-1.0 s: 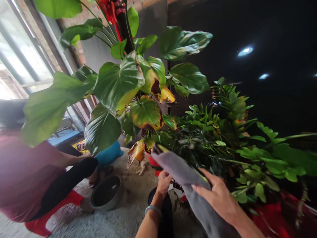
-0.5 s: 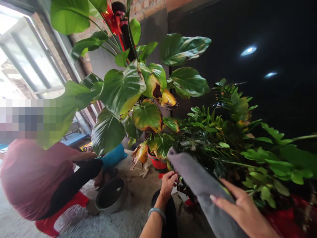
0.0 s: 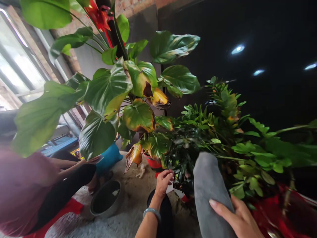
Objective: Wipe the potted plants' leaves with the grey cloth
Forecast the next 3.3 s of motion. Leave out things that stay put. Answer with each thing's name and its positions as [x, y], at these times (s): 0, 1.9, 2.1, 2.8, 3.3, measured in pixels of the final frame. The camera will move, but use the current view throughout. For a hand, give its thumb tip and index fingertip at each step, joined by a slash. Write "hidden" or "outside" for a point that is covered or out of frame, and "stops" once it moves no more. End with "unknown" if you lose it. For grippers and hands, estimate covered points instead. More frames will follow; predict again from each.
grey cloth: [211, 196] [200, 179] [192, 202] [174, 183] [181, 191]
right hand: [213, 196]/[211, 194] [198, 180]/[196, 181] [194, 208]/[193, 199] [172, 177]/[168, 164] [176, 177]/[170, 163]

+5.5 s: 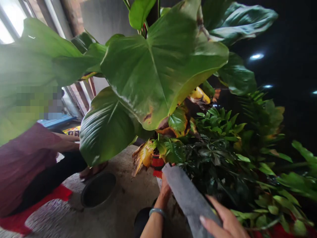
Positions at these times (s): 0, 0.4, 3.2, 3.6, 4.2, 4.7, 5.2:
grey cloth: [191, 202] [188, 204] hidden [196, 192] [186, 216] [191, 211] [197, 223]

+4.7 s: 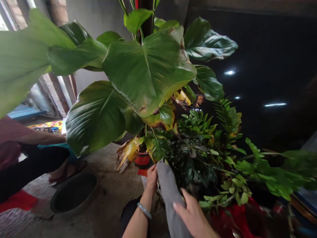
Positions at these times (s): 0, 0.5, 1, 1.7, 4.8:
grey cloth: [171, 197] [175, 205] [185, 184] [195, 212] [200, 192]
left hand: [162, 163]/[161, 167] [161, 163]/[161, 166] [163, 163]/[162, 165] [163, 166]/[163, 165] [165, 180]/[160, 180]
right hand: [177, 200]/[176, 187] [175, 200]/[174, 186] [186, 184]/[186, 175] [202, 218]/[199, 205] [204, 185]/[192, 171]

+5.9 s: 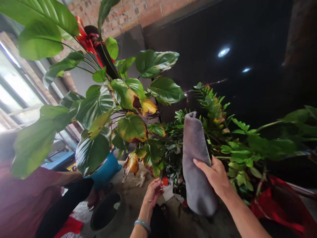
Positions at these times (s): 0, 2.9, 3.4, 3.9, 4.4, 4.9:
grey cloth: [197, 165] [168, 183] [168, 173] [169, 178] [178, 194] [180, 212]
right hand: [195, 158]/[193, 157] [166, 174]/[164, 168] [169, 168]/[166, 161] [168, 174]/[164, 163] [175, 186]/[170, 176] [181, 207]/[175, 197]

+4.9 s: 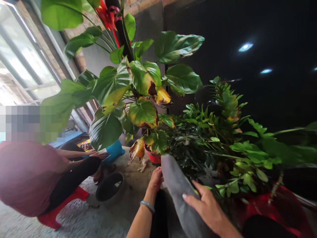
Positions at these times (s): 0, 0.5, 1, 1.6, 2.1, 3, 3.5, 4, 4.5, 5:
grey cloth: [183, 197] [182, 201] [186, 199] [196, 198] [201, 206] [187, 160] [172, 163] [175, 171] [176, 193] [188, 196]
right hand: [185, 193]/[180, 184] [187, 198]/[181, 191] [190, 197]/[186, 191] [200, 191]/[195, 190] [206, 188]/[205, 193] [187, 163]/[187, 162] [174, 160]/[173, 158] [173, 158]/[170, 153] [176, 186]/[171, 181] [196, 179]/[197, 184]

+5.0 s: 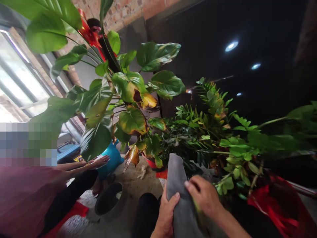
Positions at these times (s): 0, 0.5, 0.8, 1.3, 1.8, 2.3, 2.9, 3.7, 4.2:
grey cloth: [180, 197] [173, 177] [183, 185] [186, 180] [189, 181] [185, 183] [188, 196] [183, 160] [180, 164]
left hand: [178, 191]/[173, 177] [175, 165]/[168, 150] [191, 172]/[185, 163] [191, 172]/[187, 158] [194, 177]/[192, 163] [191, 176]/[193, 167] [196, 185]/[193, 181] [186, 148]/[184, 139] [186, 153]/[183, 142]
right hand: [187, 179]/[189, 184] [204, 159]/[208, 162] [203, 162]/[207, 165] [202, 166]/[206, 169] stops

